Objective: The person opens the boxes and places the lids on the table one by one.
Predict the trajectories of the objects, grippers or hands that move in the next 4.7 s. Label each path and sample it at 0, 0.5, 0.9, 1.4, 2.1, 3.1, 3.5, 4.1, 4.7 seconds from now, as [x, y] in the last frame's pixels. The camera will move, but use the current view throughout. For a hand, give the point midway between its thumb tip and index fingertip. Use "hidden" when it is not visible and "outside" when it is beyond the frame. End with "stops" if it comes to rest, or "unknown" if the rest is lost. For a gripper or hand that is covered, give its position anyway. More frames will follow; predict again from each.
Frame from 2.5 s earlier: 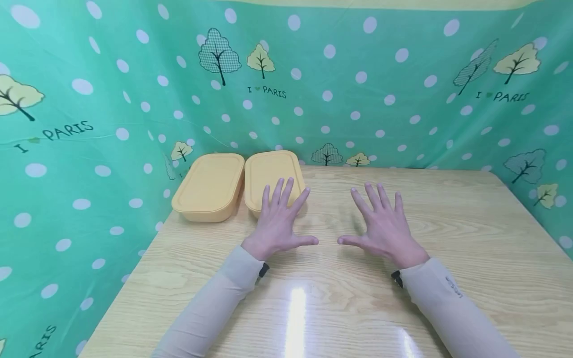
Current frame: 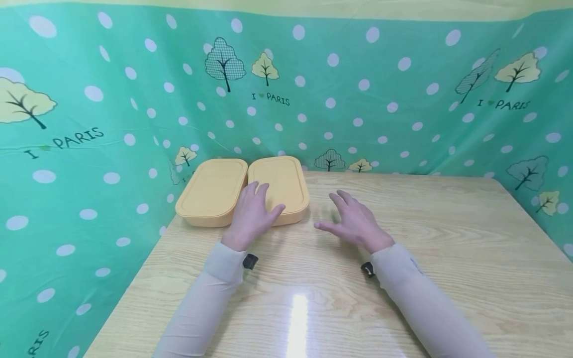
left hand: [271, 196] [263, 197] [256, 202] [253, 210] [252, 211] [253, 212] [256, 212] [249, 200] [254, 198]
right hand: [321, 208] [316, 202] [310, 202] [302, 201] [297, 199] [300, 200] [301, 201] [304, 195] [307, 195]

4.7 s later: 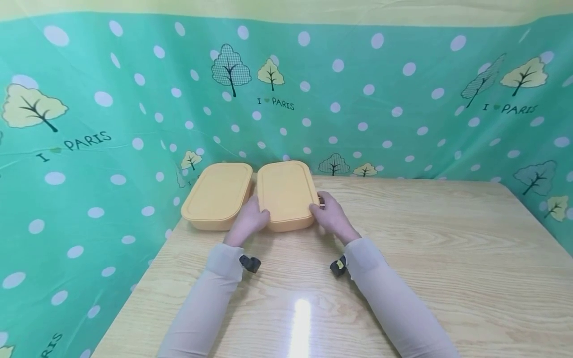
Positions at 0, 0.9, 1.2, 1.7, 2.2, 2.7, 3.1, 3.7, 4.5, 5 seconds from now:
yellow plastic box: [288, 205] [292, 206] [294, 206] [296, 206] [299, 207] [302, 206] [304, 205] [307, 206] [312, 207] [315, 208]
yellow plastic lid: [287, 191] [291, 192] [293, 192] [296, 192] [298, 193] [302, 192] [304, 191] [306, 192] [312, 192] [314, 193]
left hand: [258, 201] [263, 207] [265, 206] [267, 205] [268, 205] [272, 203] [274, 203] [277, 204] [282, 204] [284, 205]
right hand: [312, 198] [317, 199] [318, 199] [322, 201] [324, 201] [327, 200] [330, 199] [333, 200] [340, 201] [342, 202]

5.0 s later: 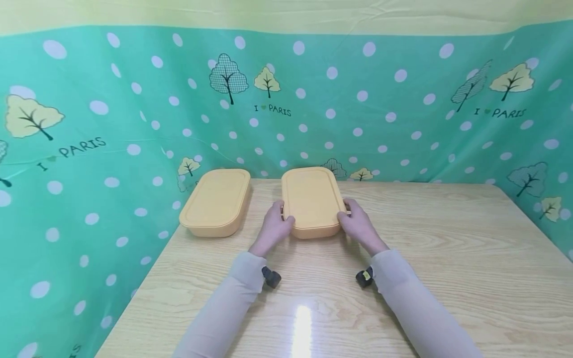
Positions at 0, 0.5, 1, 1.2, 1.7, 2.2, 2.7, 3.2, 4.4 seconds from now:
yellow plastic box: [313, 212] [315, 211] [316, 211] [317, 211] [319, 212] [322, 212] [325, 213] [328, 213] [336, 213]
yellow plastic lid: [312, 197] [314, 197] [315, 197] [316, 197] [319, 198] [321, 197] [324, 198] [328, 198] [337, 198]
left hand: [283, 209] [285, 209] [287, 209] [288, 210] [290, 210] [292, 210] [296, 210] [299, 210] [307, 210]
right hand: [340, 205] [342, 205] [344, 205] [345, 205] [348, 206] [351, 206] [353, 207] [357, 207] [367, 208]

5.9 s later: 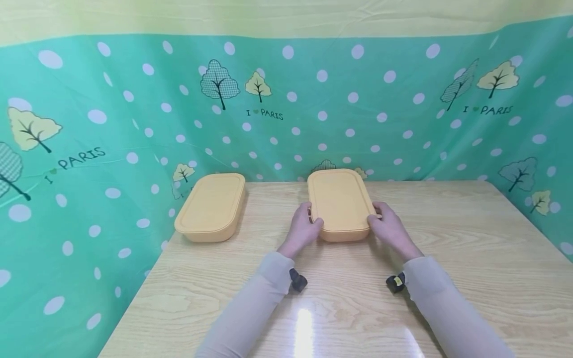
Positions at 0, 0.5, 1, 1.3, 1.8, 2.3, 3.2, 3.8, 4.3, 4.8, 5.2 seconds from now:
yellow plastic box: [340, 215] [345, 215] [347, 215] [349, 215] [353, 215] [356, 215] [361, 215] stops
yellow plastic lid: [340, 200] [344, 200] [347, 200] [348, 200] [352, 200] [355, 200] [361, 200] [361, 199] [362, 200] stops
left hand: [312, 211] [316, 212] [318, 212] [320, 212] [324, 212] [327, 211] [334, 211] [333, 211] [335, 211] [338, 210] [340, 211]
right hand: [372, 209] [376, 210] [379, 210] [381, 210] [385, 210] [388, 209] [394, 210] stops

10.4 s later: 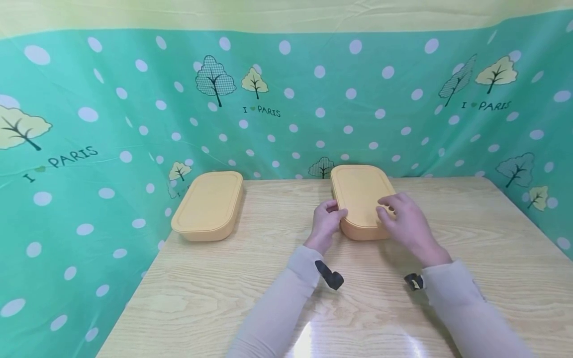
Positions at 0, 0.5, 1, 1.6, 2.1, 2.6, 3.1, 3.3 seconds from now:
right hand: [378, 206] [363, 221] [363, 226] [363, 230] [364, 229] [366, 227] [372, 224] [374, 223]

